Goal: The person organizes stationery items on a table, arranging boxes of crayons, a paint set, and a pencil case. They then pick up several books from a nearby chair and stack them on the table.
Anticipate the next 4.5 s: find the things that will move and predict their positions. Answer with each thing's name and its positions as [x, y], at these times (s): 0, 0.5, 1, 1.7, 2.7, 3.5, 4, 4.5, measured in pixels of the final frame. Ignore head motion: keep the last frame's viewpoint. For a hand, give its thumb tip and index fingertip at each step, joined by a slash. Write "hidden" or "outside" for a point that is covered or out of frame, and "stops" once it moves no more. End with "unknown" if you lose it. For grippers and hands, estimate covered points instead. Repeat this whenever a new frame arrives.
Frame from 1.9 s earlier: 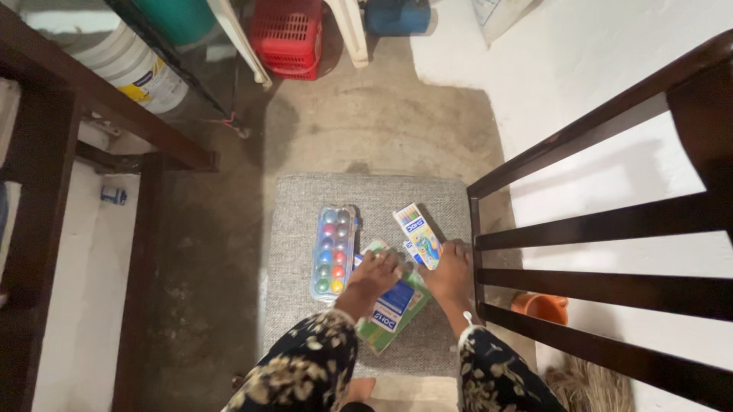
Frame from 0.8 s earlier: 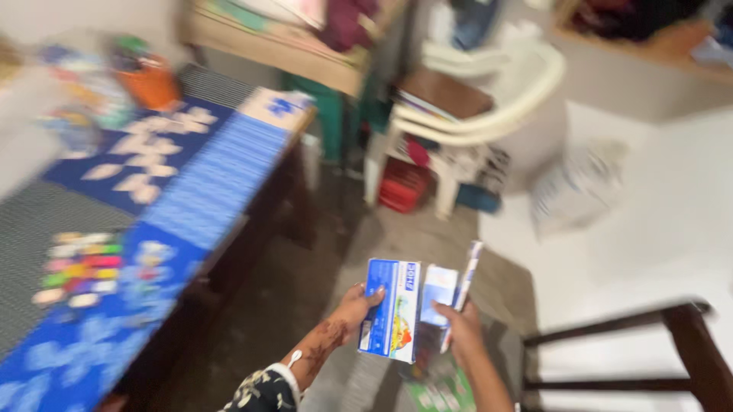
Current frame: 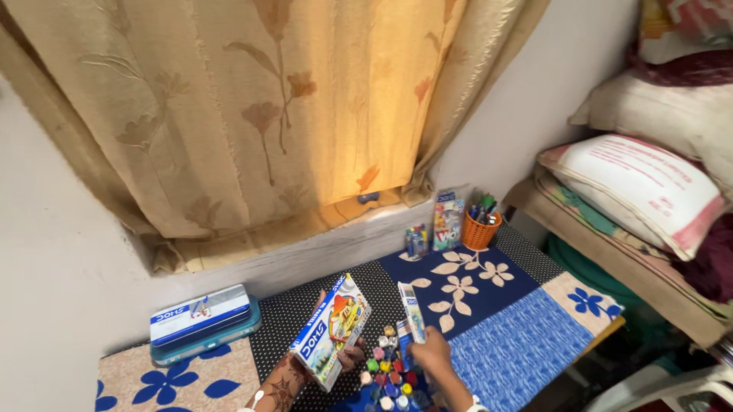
wide blue and white oil pastel box: [332, 331] [381, 285] [419, 251] [417, 222] [420, 229] [435, 230] [428, 226] [428, 226]
long narrow colored pencil box: [412, 312] [430, 302] [442, 283] [442, 283] [442, 283] [442, 283] [445, 287] [416, 240]
small blue and white crayon box: [404, 340] [428, 320] [439, 297] stops
small clear pack of colored tubes: [417, 240] [417, 240] [417, 240] [428, 236] [449, 238] [451, 239] [445, 241] [445, 241]
left hand: [318, 310]/[347, 322] [353, 282]/[384, 297] [375, 245]/[402, 266] [384, 242]/[384, 233] [397, 261]/[392, 258] [413, 266]/[405, 266] [421, 305]/[405, 299] [401, 242]/[395, 237]
right hand: [409, 347]/[421, 337] [416, 308]/[423, 288] [426, 278]/[420, 277] [418, 268]/[430, 253] [432, 265]/[450, 255] [426, 269]/[456, 254] [430, 318]/[437, 304] [409, 286]/[412, 280]

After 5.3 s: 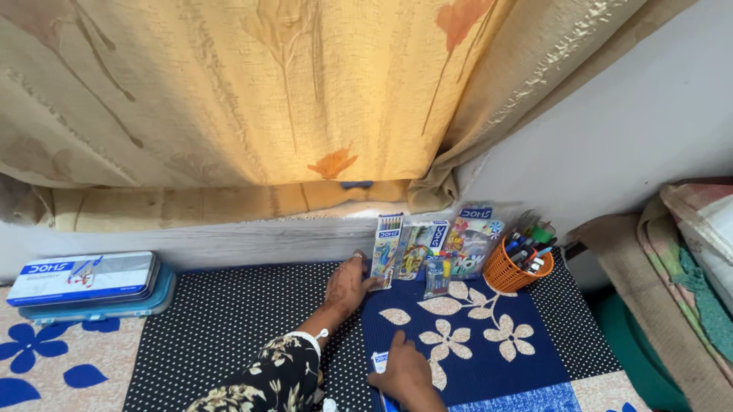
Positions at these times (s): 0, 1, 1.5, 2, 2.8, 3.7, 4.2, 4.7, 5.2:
small blue and white crayon box: [381, 365] [411, 266] [414, 264] [392, 267] stops
left hand: [382, 279]/[364, 263] [384, 265]/[377, 265] [380, 272]/[369, 257] [382, 308]/[377, 291] outside outside outside outside outside/[343, 395]
right hand: [373, 382]/[403, 340] [422, 271]/[429, 257] [421, 272]/[431, 271] [426, 345]/[428, 341] outside outside outside outside outside

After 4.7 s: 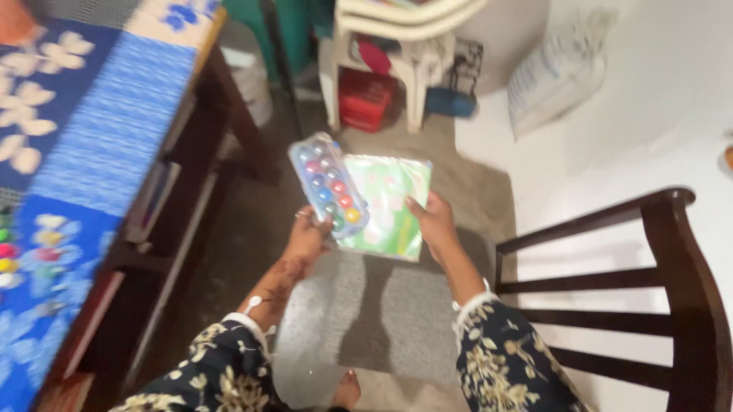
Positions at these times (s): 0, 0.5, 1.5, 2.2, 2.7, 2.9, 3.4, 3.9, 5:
clear plastic watercolor paint set: [328, 185] [19, 215] outside outside outside outside outside stops
green and pink craft paper pack: [384, 207] [201, 184] [156, 208] [146, 209] [174, 210] [171, 213] outside outside outside
left hand: [330, 219]/[322, 209] [4, 262]/[8, 250] outside outside outside [17, 264]/[16, 253] outside outside outside
right hand: [407, 199]/[406, 193] [214, 158]/[214, 148] [72, 267]/[63, 241] [132, 200]/[116, 187] [167, 198]/[129, 179] [150, 187]/[140, 183] outside outside outside

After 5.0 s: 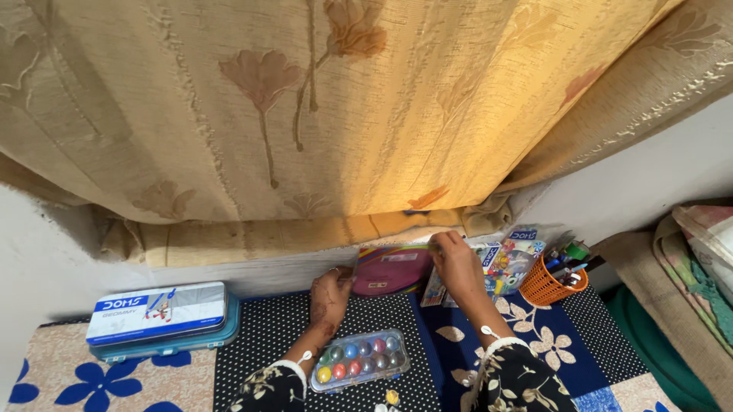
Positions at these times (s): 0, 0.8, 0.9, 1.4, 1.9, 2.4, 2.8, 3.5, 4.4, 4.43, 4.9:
clear plastic watercolor paint set: [360, 359] [360, 359] [360, 359] [360, 359] [360, 359] [360, 359] [360, 359] [360, 359] [414, 292] [416, 288] [416, 263]
green and pink craft paper pack: [392, 269] [371, 268] [371, 268] [371, 268] [371, 268] [396, 263] [420, 268] [428, 269] stops
white tin and blue pencil case stack: [161, 319] [175, 297] [178, 300] [157, 304] [135, 309] stops
left hand: [352, 277]/[352, 270] [101, 304]/[101, 316] [114, 302]/[116, 320] [95, 300]/[94, 328] [158, 309]/[113, 285] [361, 287]/[347, 273] [382, 286]/[374, 282] [390, 289]/[376, 279] [399, 293]/[395, 279] [398, 288]/[394, 275] [401, 267]/[390, 259]
right hand: [433, 252]/[434, 241] [230, 280]/[241, 292] [233, 278]/[243, 291] [219, 287]/[219, 303] [276, 326]/[286, 319] [430, 346]/[440, 328] [461, 339]/[469, 328] [432, 344]/[436, 334] [431, 293]/[439, 288] [434, 290]/[441, 284] [426, 312]/[426, 304]

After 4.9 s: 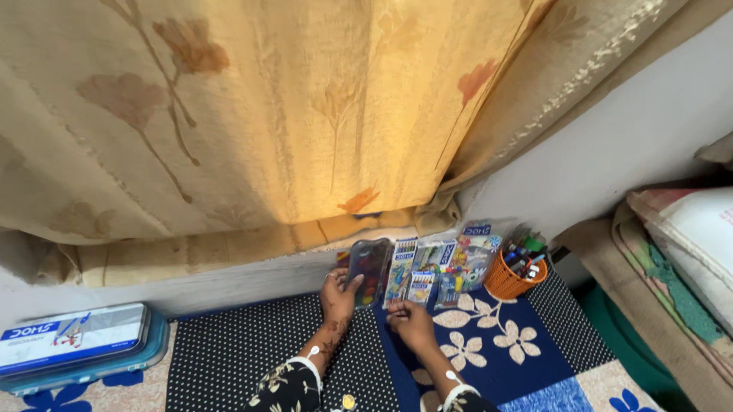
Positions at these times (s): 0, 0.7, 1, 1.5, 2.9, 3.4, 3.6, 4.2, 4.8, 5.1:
double row of small paint pots: outside outside outside [391, 358] [388, 330] stops
left hand: [361, 277]/[350, 271] [345, 340]/[332, 328] outside [359, 361]/[353, 344] [352, 343]/[345, 318] [353, 326]/[347, 327] [351, 324]/[344, 328] [356, 318]/[351, 321] [365, 342]/[348, 331] [351, 340]/[346, 342]
right hand: [391, 320]/[391, 312] outside/[339, 385] outside/[354, 399] [419, 344]/[425, 335] [417, 337]/[423, 313] [416, 331]/[420, 318] [421, 327]/[431, 311] [410, 316]/[416, 311] [418, 334]/[422, 321] [419, 334]/[423, 320]

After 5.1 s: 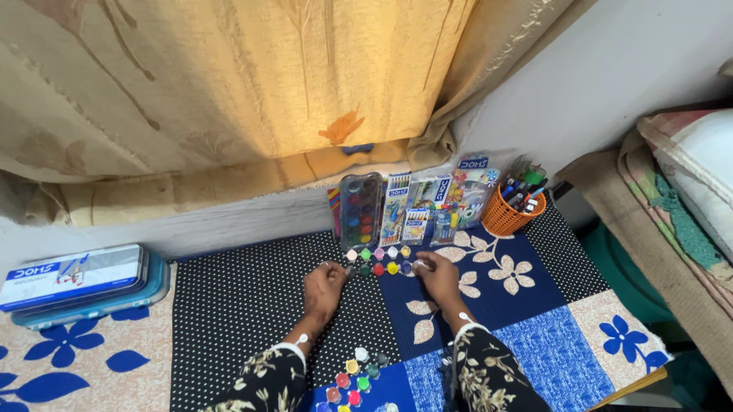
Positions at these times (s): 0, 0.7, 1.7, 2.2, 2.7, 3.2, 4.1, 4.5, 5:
paint pot strip with blue, red and white lids: [346, 374] [343, 385] [460, 268] [455, 243] stops
paint pot strip with yellow, pink and green lids: [360, 389] [360, 389] [360, 389] [360, 389] [358, 398] [442, 276] [451, 259] [444, 286] [444, 286]
strip of clear glitter paint pots: hidden outside outside outside outside outside outside outside [384, 333]
left hand: [347, 272]/[343, 274] [342, 276]/[339, 290] [380, 281]/[377, 275] [401, 263]/[399, 258] [352, 313]/[355, 310] [422, 276]/[417, 281] [401, 277]/[402, 269] [349, 338]/[348, 330] [368, 343]/[368, 323]
right hand: [415, 266]/[419, 254] [370, 347]/[359, 330] [490, 269]/[489, 265] [467, 242]/[479, 225] [380, 395]/[369, 375] [467, 276]/[468, 268] [457, 269]/[462, 260] outside/[379, 393] [422, 324]/[417, 321]

